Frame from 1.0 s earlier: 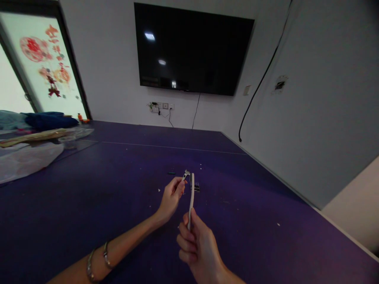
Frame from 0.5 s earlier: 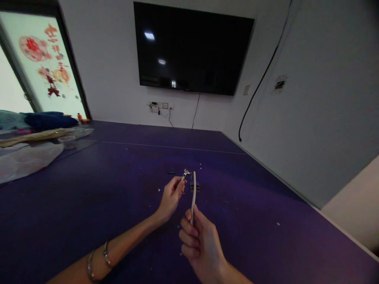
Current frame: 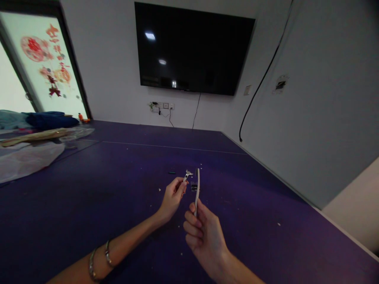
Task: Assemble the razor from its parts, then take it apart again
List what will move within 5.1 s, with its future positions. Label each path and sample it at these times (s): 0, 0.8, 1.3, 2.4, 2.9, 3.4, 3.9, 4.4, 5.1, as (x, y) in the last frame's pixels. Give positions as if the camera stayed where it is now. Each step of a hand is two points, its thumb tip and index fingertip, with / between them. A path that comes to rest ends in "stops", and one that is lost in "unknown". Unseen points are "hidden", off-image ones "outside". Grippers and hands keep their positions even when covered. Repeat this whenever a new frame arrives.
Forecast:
black and silver razor handle: (185, 178) (183, 178) (184, 179) (188, 190) (188, 191) (187, 188) (183, 184) (185, 191) (183, 189)
white toothbrush: (197, 194) (205, 189) (213, 171) (206, 183) (209, 184) (207, 176) (212, 176) (213, 184) (209, 186)
left hand: (186, 182)/(188, 184) (185, 178)/(188, 182) (188, 180)/(190, 183) (188, 185)/(191, 198) (188, 186)/(190, 200) (188, 184)/(190, 198) (185, 186)/(182, 196) (187, 194)/(183, 203) (185, 191)/(183, 202)
right hand: (196, 205)/(193, 215) (203, 196)/(200, 203) (214, 171)/(215, 182) (206, 182)/(208, 193) (207, 183)/(208, 193) (209, 179)/(207, 187) (214, 179)/(207, 177) (217, 187)/(208, 186) (214, 187)/(205, 186)

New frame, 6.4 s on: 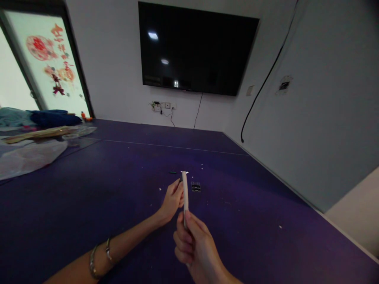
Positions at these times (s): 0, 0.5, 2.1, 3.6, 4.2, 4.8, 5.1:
black and silver razor handle: (181, 179) (183, 183) (180, 182) (183, 181) (184, 188) stops
white toothbrush: (186, 202) (190, 195) (184, 199) (207, 172) (201, 181) stops
right hand: (188, 209)/(181, 220) (188, 207)/(183, 216) (185, 205)/(180, 213) (207, 174)/(203, 177) (203, 181)/(202, 187) stops

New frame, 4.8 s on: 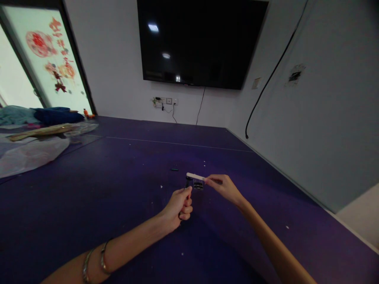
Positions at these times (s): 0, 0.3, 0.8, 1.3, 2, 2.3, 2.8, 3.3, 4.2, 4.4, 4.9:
black and silver razor handle: (187, 187) (186, 187) (185, 185) (186, 179) (184, 187) (184, 187) (184, 183) (182, 180) stops
white toothbrush: (204, 179) (206, 180) (207, 179) (212, 174) (209, 182) (209, 183) (209, 180) (208, 182) (184, 193) (184, 198) (189, 201)
left hand: (192, 186)/(189, 195) (192, 185)/(188, 195) (190, 185)/(188, 194) (190, 180)/(186, 191) (191, 188)/(186, 195) (191, 188)/(186, 195) (188, 185)/(185, 193) (187, 182)/(183, 192) (186, 178)/(182, 185) (188, 180)/(183, 188) (188, 180)/(183, 189)
right hand: (206, 179)/(204, 184) (207, 180)/(205, 184) (207, 179)/(205, 183) (213, 175)/(212, 182) (211, 181)/(209, 188) (211, 181)/(208, 188) (212, 179)/(210, 188) (210, 181)/(209, 190) (186, 197)/(185, 205) (185, 200)/(184, 209) (189, 203)/(187, 211)

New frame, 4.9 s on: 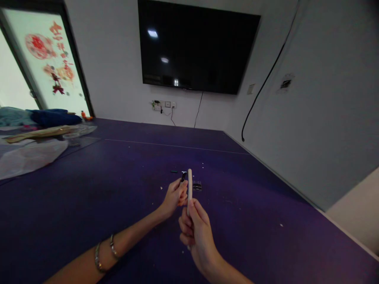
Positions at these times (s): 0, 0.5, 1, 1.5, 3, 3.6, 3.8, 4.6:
black and silver razor handle: (182, 179) (179, 175) (174, 167) (176, 168) (182, 178) (183, 179) (183, 180) (190, 186)
white toothbrush: (190, 197) (187, 197) (207, 176) (191, 202) (190, 199) stops
dark razor blade cartridge: (197, 185) (197, 185) (197, 185) (197, 185) (197, 184) (203, 176) (201, 176) (194, 171)
left hand: (188, 180)/(183, 190) (186, 177)/(180, 185) (180, 169)/(175, 179) (182, 170)/(176, 180) (187, 180)/(181, 187) (188, 182)/(182, 188) (187, 182)/(182, 189) (193, 191)/(193, 189)
right hand: (189, 202)/(187, 210) (190, 198)/(185, 204) (210, 173)/(206, 175) (193, 194)/(194, 200) (198, 185)/(196, 186) (203, 179)/(197, 178) (204, 178)/(198, 176) (199, 175)/(193, 171)

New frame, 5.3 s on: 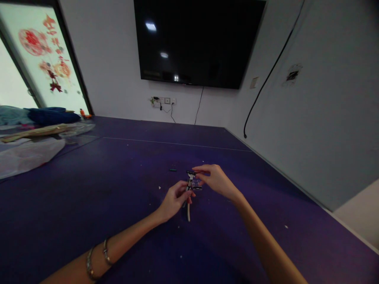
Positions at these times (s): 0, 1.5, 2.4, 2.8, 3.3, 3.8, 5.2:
black and silver razor handle: (189, 187) (188, 193) (182, 179) (180, 180) (183, 192) (180, 194) (181, 194)
dark razor blade cartridge: (192, 172) (193, 174) (189, 161) (188, 159) (184, 179) stops
left hand: (193, 191)/(193, 189) (196, 192)/(195, 189) (185, 176)/(191, 173) (183, 172)/(189, 171) (159, 154)/(168, 162) (163, 157)/(170, 166) (168, 172)/(170, 170)
right hand: (197, 175)/(191, 170) (200, 176)/(194, 174) (185, 186)/(182, 187) (183, 184)/(184, 189) (184, 193)/(187, 197) (182, 192)/(187, 191) (202, 191)/(199, 179)

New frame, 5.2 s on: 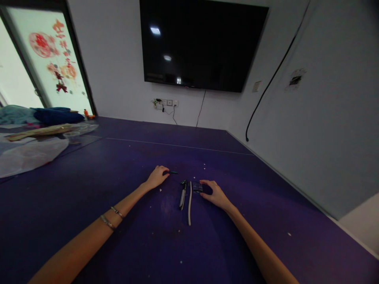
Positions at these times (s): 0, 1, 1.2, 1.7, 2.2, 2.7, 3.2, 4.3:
dark razor blade cartridge: (174, 173) (179, 169) (183, 171) (190, 180) (198, 180) (198, 185) (198, 186) (198, 188)
left hand: (169, 174)/(171, 172) (176, 170)/(177, 172) (180, 171)/(181, 174) (187, 179)/(187, 183) (188, 184)/(190, 177) (193, 191)/(200, 181) (196, 193)/(200, 186) (198, 195)/(200, 189)
right hand: (203, 194)/(200, 182) (203, 190)/(201, 180) (205, 184)/(202, 178) (197, 182)/(193, 178) (204, 182)/(200, 181) (204, 185)/(199, 185) stops

